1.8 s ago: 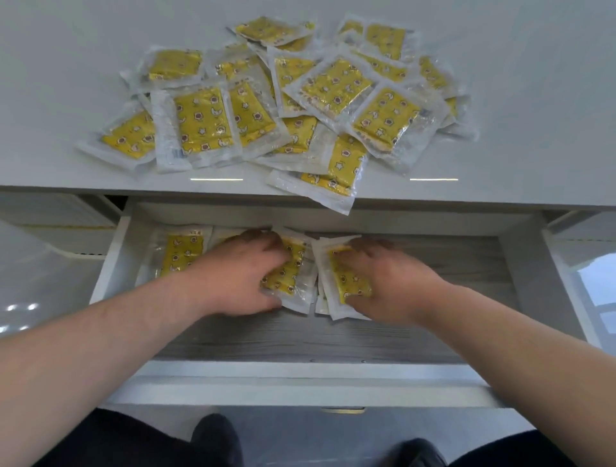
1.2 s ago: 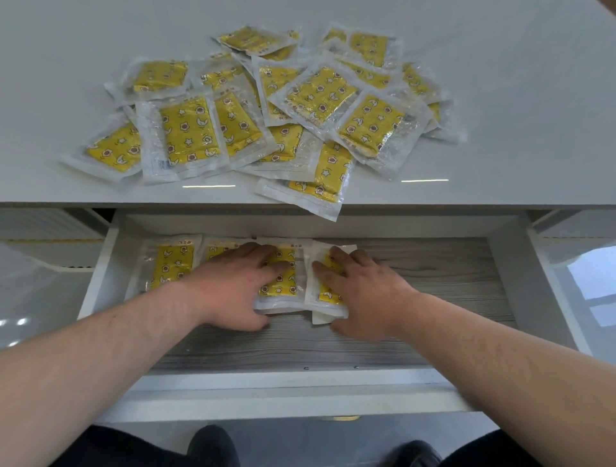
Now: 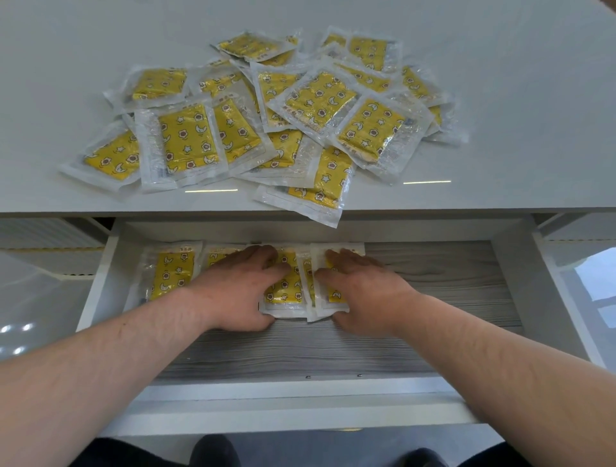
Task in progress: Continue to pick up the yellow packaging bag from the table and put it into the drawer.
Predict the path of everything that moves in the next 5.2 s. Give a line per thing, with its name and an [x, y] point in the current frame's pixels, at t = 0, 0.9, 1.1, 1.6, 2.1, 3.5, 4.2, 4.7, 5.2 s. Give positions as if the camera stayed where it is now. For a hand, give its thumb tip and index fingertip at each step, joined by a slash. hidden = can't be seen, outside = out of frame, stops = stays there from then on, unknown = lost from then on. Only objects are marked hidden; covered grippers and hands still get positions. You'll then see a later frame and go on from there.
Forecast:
stack of yellow packets: [338, 280] [340, 278] [345, 278] stops
left hand: [280, 315]/[297, 265] [286, 320]/[303, 266] [284, 321]/[302, 264] [291, 309]/[297, 264] [291, 302]/[296, 263] [282, 268]/[283, 256] [287, 279]/[285, 290] [192, 236]/[213, 256] unknown
right hand: [332, 311]/[311, 267] [321, 313]/[305, 270] [322, 314]/[308, 266] [341, 307]/[328, 254] [333, 296]/[323, 256] [349, 266]/[346, 261] [351, 273]/[340, 273] [388, 242]/[365, 241] unknown

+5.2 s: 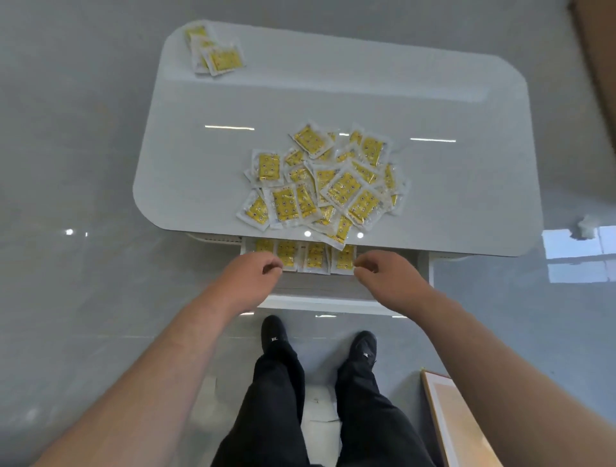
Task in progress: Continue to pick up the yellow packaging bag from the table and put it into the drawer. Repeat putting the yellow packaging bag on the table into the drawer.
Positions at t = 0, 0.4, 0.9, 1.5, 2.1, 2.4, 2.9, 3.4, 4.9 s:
left hand: [278, 266]/[285, 267] [235, 262]/[245, 266] [188, 230]/[195, 230] [74, 190]/[89, 189] outside outside outside outside [194, 30]/[208, 28]
right hand: [357, 267]/[351, 269] [329, 265]/[325, 263] [299, 211]/[294, 214] [175, 174]/[175, 178] outside outside [1, 21]/[10, 30] outside [225, 58]/[236, 66]

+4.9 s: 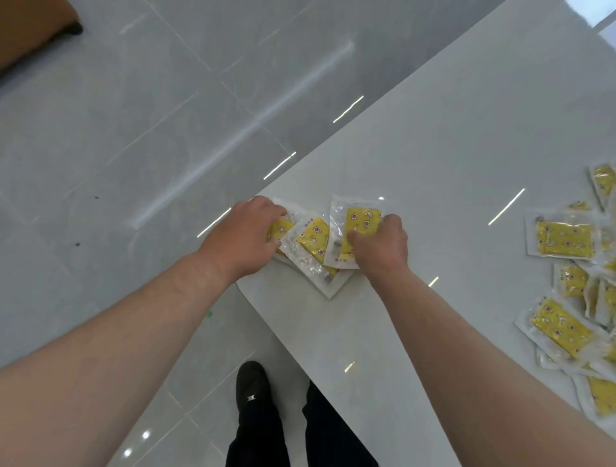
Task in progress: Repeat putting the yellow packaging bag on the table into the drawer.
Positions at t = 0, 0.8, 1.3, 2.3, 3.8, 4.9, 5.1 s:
stack of yellow packets: [358, 232] [326, 261] [394, 297] [405, 311] hidden hidden hidden
stack of yellow packets: [281, 227] [280, 234] [296, 246] [306, 255] hidden hidden hidden
left hand: [280, 237]/[285, 210] [282, 247]/[287, 212] [280, 247]/[291, 217] [313, 260]/[311, 226] unknown
right hand: [351, 230]/[373, 226] [322, 262]/[338, 228] [388, 299]/[401, 283] [398, 312]/[405, 296] unknown

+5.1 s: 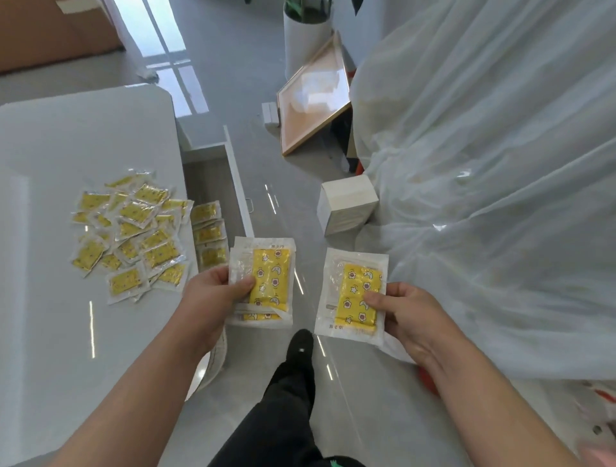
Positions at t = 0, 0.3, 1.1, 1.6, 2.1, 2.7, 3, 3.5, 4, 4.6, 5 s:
stack of yellow packets: [355, 296] [374, 218] [328, 97] [253, 68] [185, 71] [206, 132] [210, 161] [206, 187] [204, 185] [202, 173] [200, 176]
stack of yellow packets: [266, 281] [281, 213] [259, 140] [201, 125] [163, 143] [216, 165] [215, 186] [218, 194] [219, 193] [211, 211] [203, 200]
left hand: [254, 278]/[257, 271] [272, 204]/[273, 202] [254, 126]/[254, 128] [188, 112]/[192, 112] [148, 137]/[150, 134] [211, 163]/[210, 162] [211, 184]/[210, 185] [216, 194]/[212, 195] [218, 193]/[214, 192] [211, 200]/[205, 219] [202, 201]/[202, 201]
right hand: [361, 299]/[366, 293] [381, 221]/[382, 218] [333, 93]/[330, 96] [256, 61]/[257, 65] [185, 63]/[187, 68] [206, 126]/[207, 128] [210, 156]/[210, 158] [208, 187]/[207, 189] [208, 184]/[206, 187] [202, 171]/[201, 172] [201, 175]/[199, 176]

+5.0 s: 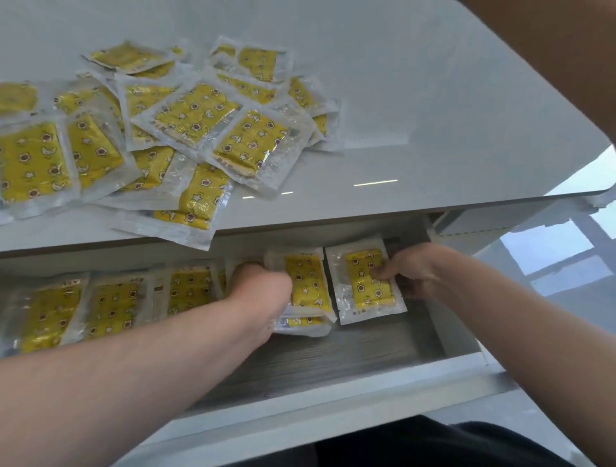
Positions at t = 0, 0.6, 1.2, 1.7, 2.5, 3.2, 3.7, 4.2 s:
stack of yellow packets: [367, 279] [361, 279] [359, 282] [359, 281] [360, 281] [347, 282] stops
stack of yellow packets: [303, 287] [311, 282] [326, 289] [314, 285] [319, 281] [312, 286] stops
bunch of yellow packets: [31, 162] [31, 162] [31, 162] [31, 162] [31, 162] [31, 162] [39, 163] [49, 177]
bunch of yellow packets: [93, 149] [93, 149] [93, 149] [93, 149] [93, 149] [93, 149] [90, 141] [102, 160]
left hand: [286, 284]/[285, 283] [297, 279]/[288, 274] [332, 309]/[331, 269] [313, 300]/[318, 275] [315, 308]/[308, 286] outside [4, 165]/outside [16, 170]/outside
right hand: [370, 280]/[371, 277] [368, 272]/[381, 274] [363, 318]/[344, 259] [354, 289]/[342, 262] [354, 286]/[348, 259] [59, 135]/[74, 148] [100, 139]/[93, 134] [94, 141]/[90, 133]

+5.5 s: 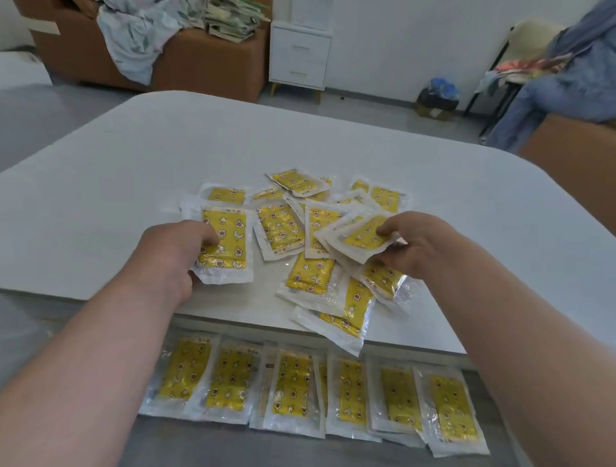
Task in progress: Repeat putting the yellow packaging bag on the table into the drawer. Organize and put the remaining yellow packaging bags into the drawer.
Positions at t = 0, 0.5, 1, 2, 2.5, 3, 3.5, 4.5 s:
bunch of yellow packets: [222, 240] [211, 234] [145, 227] [223, 182] [225, 199] [244, 301] [189, 394] [168, 455]
bunch of yellow packets: [366, 234] [338, 234] [339, 229] [339, 212] [370, 229] [387, 322] [344, 381] [263, 464]
left hand: [216, 242]/[216, 233] [203, 235]/[201, 228] [145, 226]/[132, 223] [214, 175]/[199, 167] [222, 211]/[237, 205] [242, 316]/[258, 278] [192, 391]/[199, 391] [179, 441]/[177, 428]
right hand: [377, 240]/[375, 233] [342, 228]/[362, 223] [331, 225]/[343, 226] [335, 212]/[345, 190] [366, 233]/[369, 215] [387, 324]/[384, 306] [344, 392]/[333, 356] [255, 446]/[259, 450]

